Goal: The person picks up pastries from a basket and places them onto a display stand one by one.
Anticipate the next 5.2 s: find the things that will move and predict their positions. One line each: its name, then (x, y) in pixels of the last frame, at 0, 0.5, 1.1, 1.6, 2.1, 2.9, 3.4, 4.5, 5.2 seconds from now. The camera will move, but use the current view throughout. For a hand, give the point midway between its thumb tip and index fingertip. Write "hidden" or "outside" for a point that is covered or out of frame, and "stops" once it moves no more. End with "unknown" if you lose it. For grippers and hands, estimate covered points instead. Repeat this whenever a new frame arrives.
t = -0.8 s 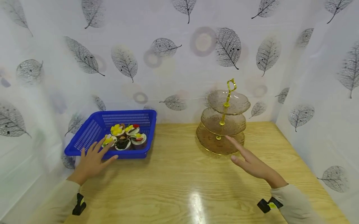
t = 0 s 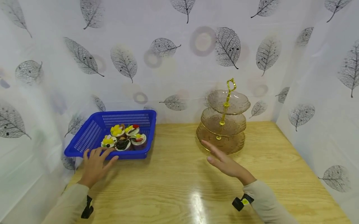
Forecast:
blue plastic basket: (113, 134) (112, 134) (127, 135) (148, 135) (156, 135) stops
pink cupcake with yellow and red fruit topping: (139, 141) (139, 141) (153, 143) (173, 143) (180, 143) (179, 142) (177, 141) (178, 137) (193, 126)
cupcake with dark chocolate topping: (122, 145) (123, 145) (138, 147) (157, 146) (165, 146) stops
cupcake with strawberry, mango and chocolate stick: (132, 131) (132, 131) (145, 132) (164, 133) (171, 132) stops
left hand: (115, 154) (116, 154) (133, 156) (154, 156) (163, 156) (154, 157) (150, 157) stops
right hand: (205, 149) (205, 147) (207, 148) (210, 148) (209, 147) (178, 134) (174, 138) (178, 137) (190, 125)

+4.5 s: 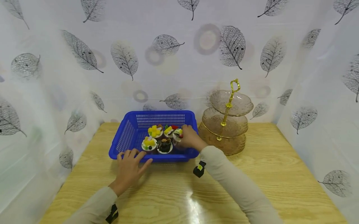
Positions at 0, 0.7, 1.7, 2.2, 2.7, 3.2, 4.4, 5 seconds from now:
pink cupcake with yellow and red fruit topping: (178, 137) (195, 126) (223, 127) (228, 126) (230, 125) stops
right hand: (179, 138) (192, 125) (223, 125) (229, 124) (232, 122) (232, 122) (232, 124) (236, 123)

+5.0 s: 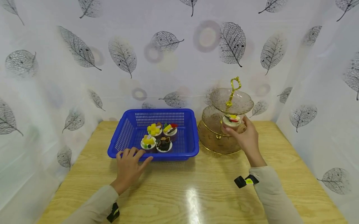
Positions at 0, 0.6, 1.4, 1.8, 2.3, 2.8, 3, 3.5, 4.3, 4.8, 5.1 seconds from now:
cupcake with dark chocolate topping: (164, 145) (164, 145) (164, 145) (164, 145) (165, 145) (167, 142) (169, 140) (176, 133) (195, 123) (206, 119) (212, 120)
right hand: (236, 122) (210, 128) (168, 142) (165, 144) (165, 146) (167, 143) (169, 141) (176, 131) (196, 121) (208, 120) (212, 121)

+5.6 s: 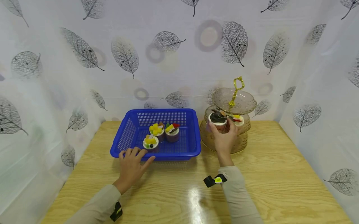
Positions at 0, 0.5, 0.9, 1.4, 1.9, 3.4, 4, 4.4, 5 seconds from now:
right hand: (218, 120) (221, 120) (223, 120) (223, 122) (224, 122) (226, 123) (196, 125) (180, 126) (174, 129)

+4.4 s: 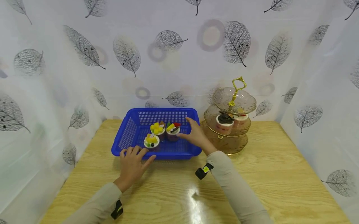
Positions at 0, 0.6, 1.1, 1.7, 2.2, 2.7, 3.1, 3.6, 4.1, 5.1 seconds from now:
cupcake with strawberry, mango and chocolate stick: (173, 131) (173, 131) (173, 131) (172, 135) (170, 135) (172, 132) (178, 129) (192, 131) (211, 140) (229, 149)
right hand: (181, 126) (175, 128) (175, 130) (174, 135) (172, 137) (173, 133) (179, 130) (193, 131) (211, 140) (230, 149)

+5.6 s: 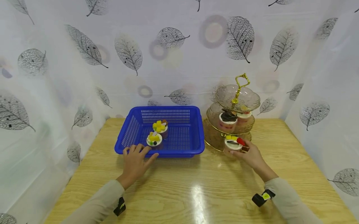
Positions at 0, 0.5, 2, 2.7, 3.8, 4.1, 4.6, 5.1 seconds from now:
cupcake with strawberry, mango and chocolate stick: (234, 145) (233, 143) (237, 141) (238, 135) stops
right hand: (235, 145) (234, 144) (237, 141) (241, 135) (231, 143) (212, 140) (177, 131) (161, 139)

